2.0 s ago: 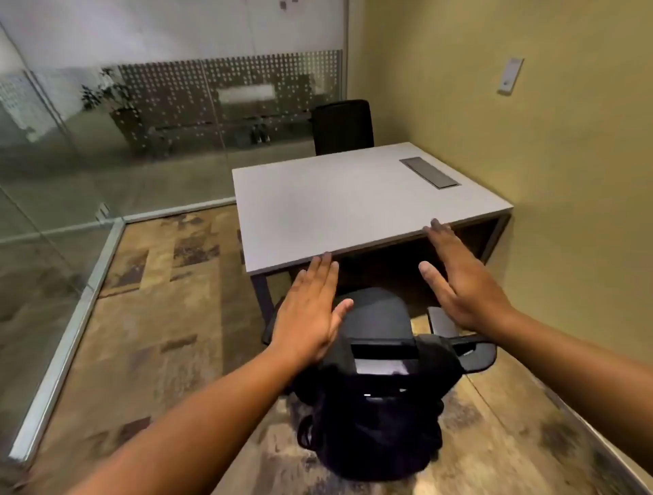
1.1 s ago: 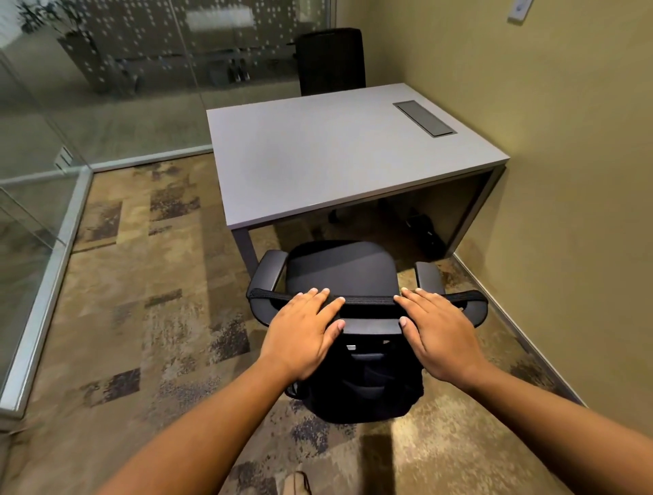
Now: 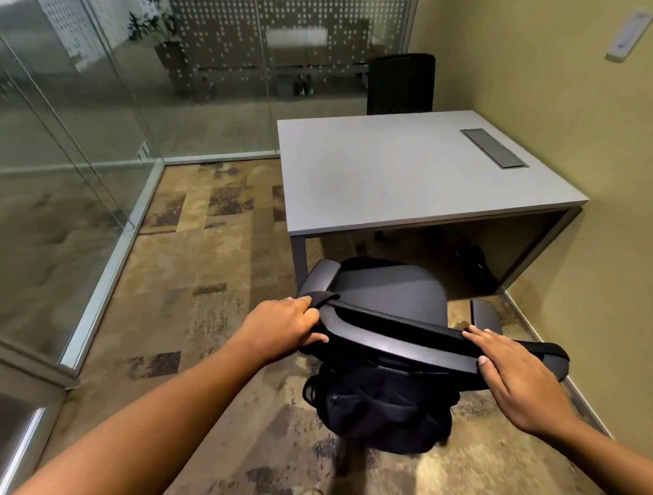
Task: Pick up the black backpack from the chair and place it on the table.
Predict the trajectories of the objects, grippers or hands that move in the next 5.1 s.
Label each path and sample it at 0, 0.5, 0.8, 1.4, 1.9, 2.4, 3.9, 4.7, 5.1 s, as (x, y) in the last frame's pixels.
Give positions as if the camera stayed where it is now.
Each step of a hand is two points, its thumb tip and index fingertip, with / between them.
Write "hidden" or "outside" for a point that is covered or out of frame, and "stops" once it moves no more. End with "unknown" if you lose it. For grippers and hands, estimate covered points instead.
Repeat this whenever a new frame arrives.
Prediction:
black backpack: (383, 408) (376, 430) (390, 448) (490, 467) outside outside outside outside outside
black office chair with armrests: (388, 322) (364, 322) (392, 326) outside stops
left hand: (326, 338)/(306, 319) (333, 391)/(313, 392) (345, 415)/(318, 418) (502, 412)/(463, 412) outside outside/(648, 277) outside (647, 131)/outside (630, 80)/outside
right hand: (481, 357)/(465, 332) (426, 375)/(427, 351) (428, 358)/(462, 347) (594, 432)/(583, 370) (637, 473)/(649, 418) outside outside outside outside

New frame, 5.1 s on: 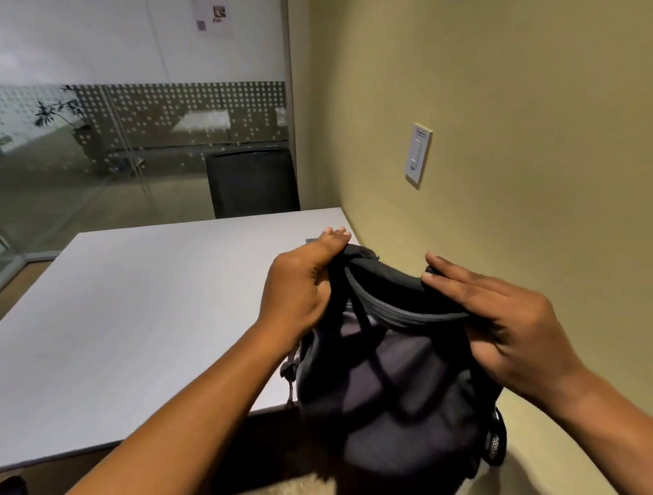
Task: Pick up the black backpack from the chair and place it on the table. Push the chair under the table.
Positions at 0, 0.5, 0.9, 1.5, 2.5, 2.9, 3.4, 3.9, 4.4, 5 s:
black backpack: (393, 393) (360, 295) (370, 289) (392, 275) (396, 272) stops
left hand: (320, 269)/(343, 229) (325, 184)/(349, 161) (349, 195)/(360, 170) (358, 319)/(340, 303) (352, 308)/(345, 293) (351, 317)/(340, 301) (353, 324)/(342, 311) (351, 323)/(343, 310) (349, 321)/(341, 312) (347, 319)/(337, 306)
right hand: (466, 318)/(426, 274) (414, 228)/(388, 193) (397, 235)/(399, 203) (373, 307)/(377, 286) (384, 314)/(384, 298) (381, 311)/(385, 300) (376, 311)/(384, 300) (377, 312)/(382, 297) (375, 317)/(379, 297) (371, 327)/(374, 296)

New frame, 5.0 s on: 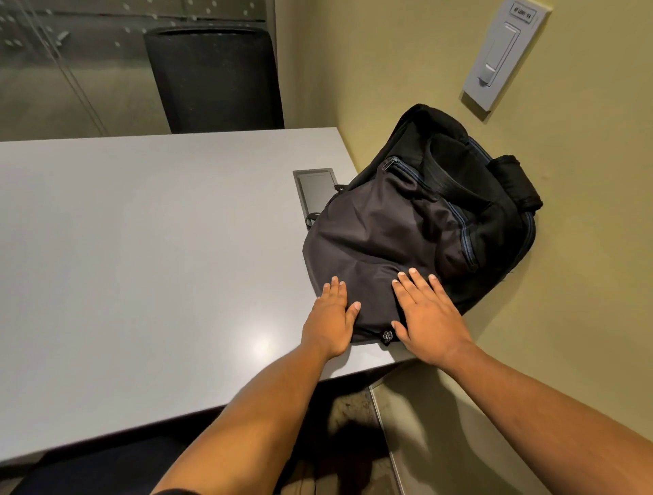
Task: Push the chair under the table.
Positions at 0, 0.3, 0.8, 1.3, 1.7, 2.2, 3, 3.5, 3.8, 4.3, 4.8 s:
left hand: (355, 301)/(341, 279) (357, 301)/(343, 275) (349, 312)/(335, 282) (352, 345)/(336, 307) (342, 424)/(317, 371) outside outside outside unknown
right hand: (390, 318)/(394, 275) (390, 324)/(395, 280) (390, 334)/(396, 290) (371, 365)/(380, 316) (379, 446)/(386, 382) outside outside outside outside unknown

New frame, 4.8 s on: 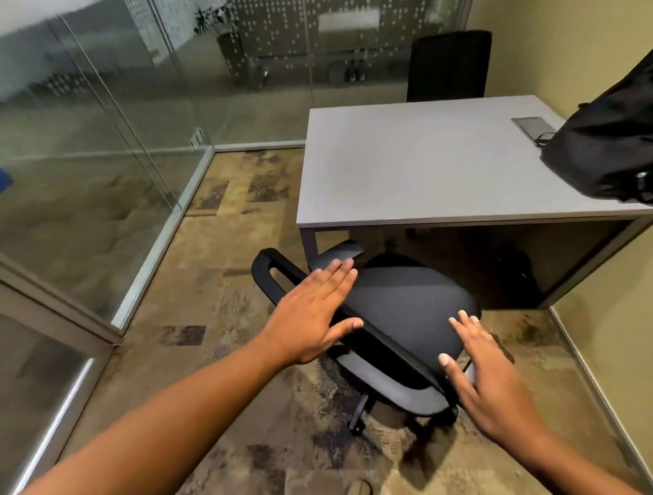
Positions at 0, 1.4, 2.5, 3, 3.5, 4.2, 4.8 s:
black office chair with armrests: (377, 332) (383, 328) (393, 333) (402, 335) (404, 344) (415, 345) (421, 336)
left hand: (361, 317)/(353, 266) (296, 301)/(296, 270) (341, 343)/(330, 307) (370, 355)/(350, 318) (381, 361)/(359, 323) (432, 368)/(398, 338) (435, 341)/(405, 315)
right hand: (443, 359)/(449, 317) (392, 370)/(412, 350) (483, 383)/(477, 358) (516, 380)/(503, 356) (513, 380)/(511, 357) (565, 367)/(552, 350) (568, 345)/(555, 330)

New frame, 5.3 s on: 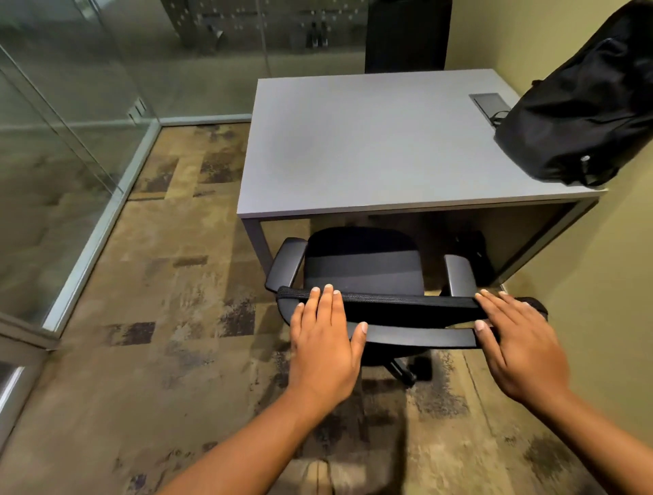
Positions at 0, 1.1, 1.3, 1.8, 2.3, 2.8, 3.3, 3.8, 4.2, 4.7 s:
black office chair with armrests: (377, 304) (434, 245) (438, 243) (425, 231) (421, 216) (429, 202) (422, 194) (419, 186) stops
left hand: (362, 320)/(337, 288) (392, 238)/(368, 221) (396, 236)/(371, 219) (392, 224)/(368, 206) (392, 206)/(367, 194) (395, 191)/(370, 183) (385, 179)/(363, 171) (383, 171)/(363, 164) stops
right hand: (478, 318)/(478, 297) (494, 234)/(484, 227) (496, 230)/(484, 222) (489, 219)/(478, 212) (482, 200)/(472, 194) (480, 184)/(470, 181) (470, 171)/(461, 171) (466, 163)/(458, 163) stops

